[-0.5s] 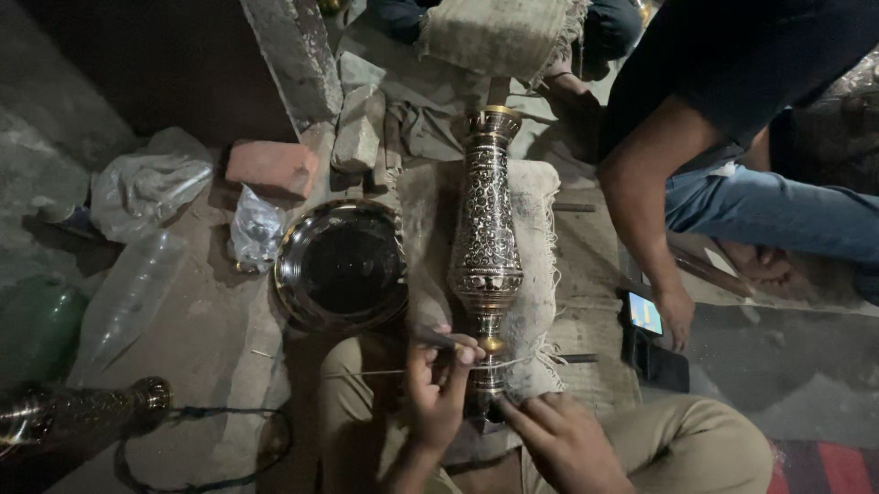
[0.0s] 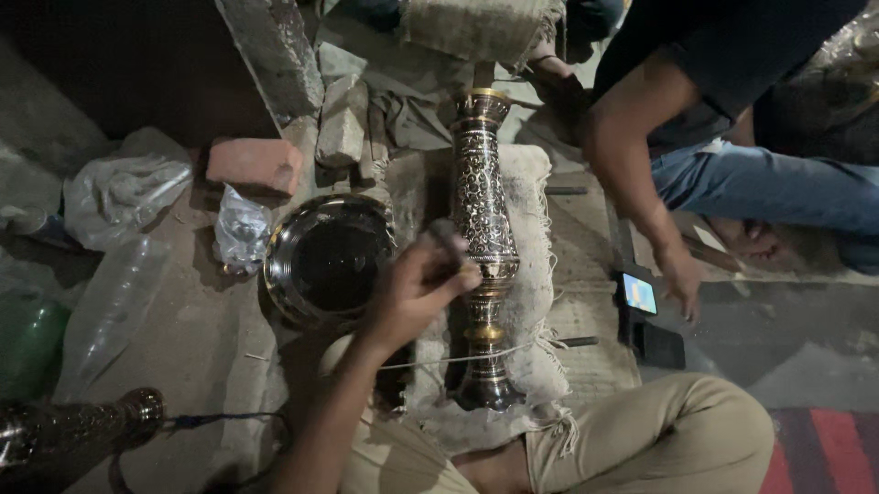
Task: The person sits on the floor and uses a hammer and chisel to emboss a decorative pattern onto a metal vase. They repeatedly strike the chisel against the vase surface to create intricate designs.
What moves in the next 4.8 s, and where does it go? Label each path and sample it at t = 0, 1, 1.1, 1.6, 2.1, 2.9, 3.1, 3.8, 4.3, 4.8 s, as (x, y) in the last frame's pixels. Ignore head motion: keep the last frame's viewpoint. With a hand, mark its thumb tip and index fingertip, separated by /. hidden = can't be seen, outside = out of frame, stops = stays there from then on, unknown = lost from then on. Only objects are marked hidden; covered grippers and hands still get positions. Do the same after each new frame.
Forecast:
dark metal chisel: (450, 246) (502, 264) (490, 266) (501, 269) (493, 267) (507, 261) (516, 261) (432, 260) hidden hidden
wooden mallet stick: hidden (691, 286) (616, 295) (668, 304) (613, 294) (743, 300) (703, 316) (613, 236) (515, 228) (527, 237)
left hand: (469, 278)/(461, 251) (496, 287)/(510, 253) (494, 287)/(507, 252) (492, 289)/(503, 257) (489, 285)/(506, 259) (494, 282)/(512, 252) (496, 280)/(518, 249) (469, 264)/(453, 258) (469, 268)/(441, 255) (462, 266)/(443, 255)
right hand: (629, 440)/(646, 413) (653, 331)/(684, 278) (654, 337)/(684, 279) (662, 345)/(684, 281) (665, 339)/(686, 283) (675, 338)/(705, 292) (662, 337)/(689, 286) (664, 260)/(627, 213) (602, 224)/(549, 160) (596, 226)/(534, 176)

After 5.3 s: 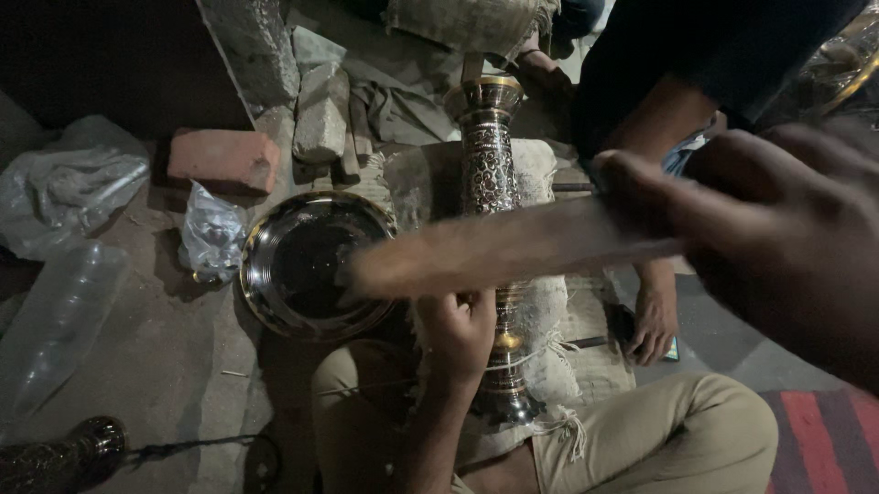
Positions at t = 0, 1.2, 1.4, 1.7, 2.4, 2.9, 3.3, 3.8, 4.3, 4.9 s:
dark metal chisel: hidden hidden (423, 270) (542, 242) (568, 263) (568, 266) (568, 269) (569, 269) (578, 260) (562, 255)
wooden mallet stick: (556, 240) (546, 298) (617, 286) (608, 315) (694, 285) (736, 324) (757, 324) (680, 321) (736, 308) (673, 309)
left hand: (491, 273)/(472, 263) (489, 277)/(473, 272) (477, 255)/(455, 237) (539, 268)/(551, 234) (548, 279)/(576, 247) (542, 284)/(574, 252) (541, 287)/(578, 258) (542, 284)/(579, 259) (553, 281)/(587, 250) (549, 266)/(574, 242)
right hand: (676, 226)/(614, 164) (685, 270)/(617, 207) (728, 310)/(708, 234) (607, 372)/(625, 325) (690, 333)/(711, 300) (672, 339)/(698, 317) (678, 349)/(708, 321) (685, 360)/(718, 332) (699, 365)/(733, 322) (691, 365)/(719, 322)

